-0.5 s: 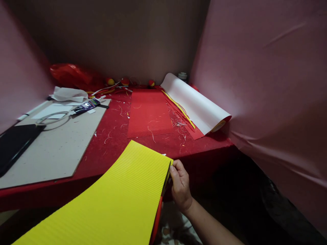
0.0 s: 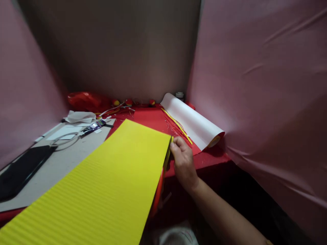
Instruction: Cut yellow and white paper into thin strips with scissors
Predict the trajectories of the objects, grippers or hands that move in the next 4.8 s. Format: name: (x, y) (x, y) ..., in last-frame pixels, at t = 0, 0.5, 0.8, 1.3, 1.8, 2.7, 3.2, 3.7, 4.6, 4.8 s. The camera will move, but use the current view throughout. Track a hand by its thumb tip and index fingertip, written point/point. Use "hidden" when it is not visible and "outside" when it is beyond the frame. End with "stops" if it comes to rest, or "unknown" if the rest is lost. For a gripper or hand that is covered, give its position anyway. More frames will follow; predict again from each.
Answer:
red-handled scissors: hidden (151, 113) (148, 113) (150, 117) (147, 117) (143, 115) (141, 123) (135, 128) (153, 116) (154, 116)
yellow corrugated paper sheet: (112, 180) (94, 141) (106, 139) (111, 137) (106, 135) stops
thin yellow paper strip: hidden (154, 146) (153, 141) (157, 143) (158, 143) (145, 129) (146, 129) (140, 131) (127, 124) (127, 123)
right hand: (171, 142)/(171, 149) (158, 102)/(159, 103) (154, 106)/(155, 106) (156, 111)/(157, 111) (158, 109)/(158, 110) (171, 92)/(172, 96) (172, 96)/(174, 99) (171, 107)/(174, 106) (163, 107)/(164, 106) (161, 109)/(162, 108)

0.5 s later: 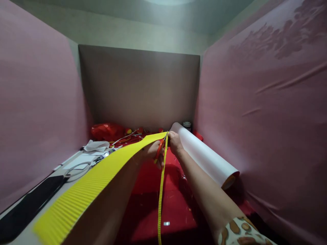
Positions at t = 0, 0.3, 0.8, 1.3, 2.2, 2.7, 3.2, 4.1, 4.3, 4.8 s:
red-handled scissors: (160, 147) (157, 146) (159, 149) (157, 149) (153, 150) (150, 157) (145, 162) (162, 149) stops
yellow corrugated paper sheet: (105, 174) (116, 170) (120, 169) (117, 166) (115, 170) stops
thin yellow paper strip: (162, 184) (161, 176) (165, 179) (166, 179) (154, 163) (155, 162) (149, 164) (137, 158) stops
left hand: (164, 154)/(166, 155) (162, 151)/(164, 152) (166, 154)/(168, 155) (165, 150)/(163, 152) (162, 159)/(159, 151) (158, 164)/(156, 160) (147, 170)/(146, 166) (162, 153)/(159, 153) (159, 155)/(159, 154) (159, 155)/(159, 156)
right hand: (167, 136)/(169, 136) (164, 137)/(165, 138) (165, 142)/(166, 143) (167, 140)/(167, 142) (179, 127)/(180, 130) (181, 130)/(183, 132) (180, 139)/(183, 138) (172, 141)/(173, 140) (170, 143)/(171, 141) (169, 143)/(170, 142)

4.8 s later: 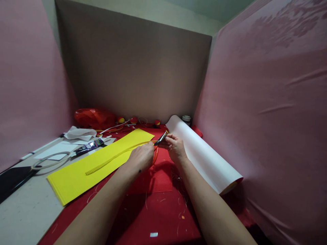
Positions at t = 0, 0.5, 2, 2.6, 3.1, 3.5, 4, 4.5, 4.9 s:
red-handled scissors: (157, 145) (150, 138) (104, 140) (150, 142) (153, 143) (153, 143) (153, 144) (142, 131) (147, 135)
thin yellow paper strip: (125, 151) (125, 153) (136, 137) (133, 138) (121, 143) (121, 143) (122, 142) (150, 141) (154, 141)
left hand: (152, 151)/(152, 151) (153, 146)/(153, 146) (113, 135)/(111, 135) (149, 148)/(151, 142) (146, 149)/(150, 142) (147, 149)/(150, 142) (149, 150)/(152, 145) (141, 140)/(142, 129) (152, 144)/(151, 133)
right hand: (165, 138)/(166, 137) (167, 137)/(169, 136) (170, 137)/(174, 137) (169, 135)/(172, 135) (165, 137)/(167, 137) (165, 137)/(166, 138) (165, 138)/(166, 138) (167, 137)/(170, 137) (172, 136)/(171, 135)

